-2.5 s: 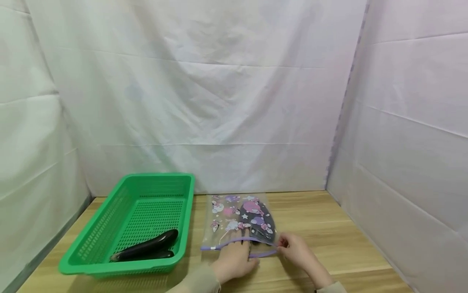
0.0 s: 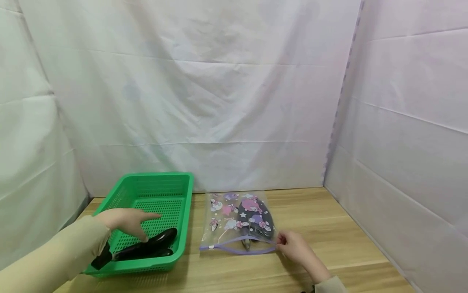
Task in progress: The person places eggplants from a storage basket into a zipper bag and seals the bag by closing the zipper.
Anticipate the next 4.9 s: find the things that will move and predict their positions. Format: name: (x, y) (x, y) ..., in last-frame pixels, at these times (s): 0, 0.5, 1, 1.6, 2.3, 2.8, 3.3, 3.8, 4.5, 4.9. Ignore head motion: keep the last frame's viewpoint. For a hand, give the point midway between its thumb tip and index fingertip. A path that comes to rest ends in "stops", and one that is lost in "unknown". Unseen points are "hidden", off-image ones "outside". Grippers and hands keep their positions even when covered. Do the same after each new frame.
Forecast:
long dark purple eggplant: (147, 247) (147, 247) (148, 245) (150, 244) (151, 227) (154, 218) (155, 217) (157, 216) (155, 214) (155, 213)
left hand: (153, 231) (144, 243) (146, 248) (148, 251) (156, 228) (163, 213) stops

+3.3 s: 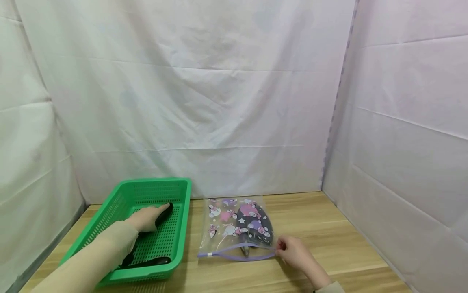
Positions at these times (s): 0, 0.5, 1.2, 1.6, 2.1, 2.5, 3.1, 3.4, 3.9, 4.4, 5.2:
long dark purple eggplant: (153, 224) (155, 222) (153, 221) (152, 219) (150, 218) (152, 219) (153, 217) (153, 216) (155, 213) (156, 210) (165, 209)
left hand: (160, 218) (160, 218) (161, 220) (162, 218) (161, 217) (163, 215) (163, 213) (164, 212) (166, 208) (168, 206) (178, 205)

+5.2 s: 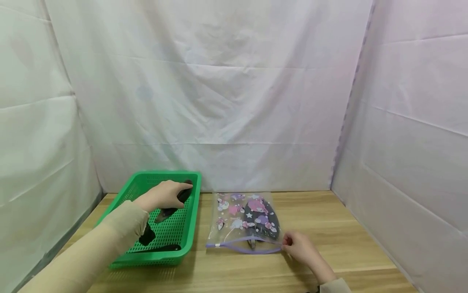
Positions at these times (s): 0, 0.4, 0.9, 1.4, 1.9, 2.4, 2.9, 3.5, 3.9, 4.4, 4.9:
long dark purple eggplant: (175, 201) (181, 202) (190, 201) (196, 202) (204, 205) (215, 213) (222, 224) (231, 247) (230, 258) (229, 265) (227, 262)
left hand: (188, 198) (193, 199) (202, 198) (208, 199) (216, 203) (227, 213) (235, 223) (245, 253) (244, 263) (242, 272) (239, 267)

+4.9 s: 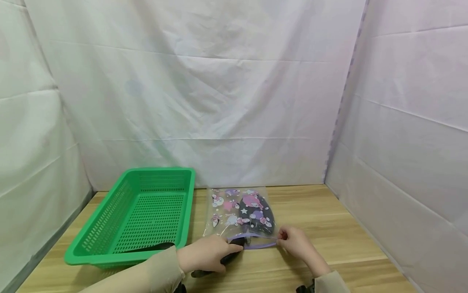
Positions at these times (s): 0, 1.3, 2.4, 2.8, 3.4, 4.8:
long dark purple eggplant: (222, 258) (226, 253) (231, 249) (233, 249) (234, 234) (233, 219)
left hand: (234, 263) (239, 251) (226, 277) (226, 280) (230, 261) (230, 247)

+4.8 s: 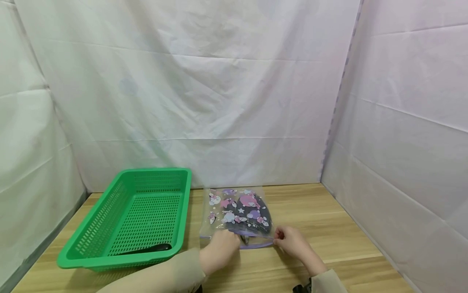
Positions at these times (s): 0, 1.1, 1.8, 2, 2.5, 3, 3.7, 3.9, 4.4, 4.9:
long dark purple eggplant: (143, 250) (143, 250) (143, 250) (143, 250) (143, 250) (143, 250) (145, 250) (145, 250) (143, 236) (150, 216)
left hand: (228, 247) (228, 259) (180, 225) (164, 219) (148, 242) (143, 255) (146, 257) (146, 254) (152, 235) (159, 211)

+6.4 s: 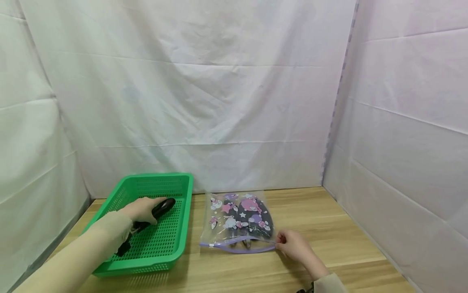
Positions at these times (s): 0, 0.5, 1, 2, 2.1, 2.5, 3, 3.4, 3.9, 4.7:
long dark purple eggplant: (151, 215) (151, 215) (151, 214) (152, 208) (153, 207) (151, 205) (152, 204) (156, 204) (160, 204) (175, 204)
left hand: (159, 213) (159, 212) (159, 211) (160, 204) (160, 202) (159, 200) (162, 198) (165, 198) (170, 198) (184, 197)

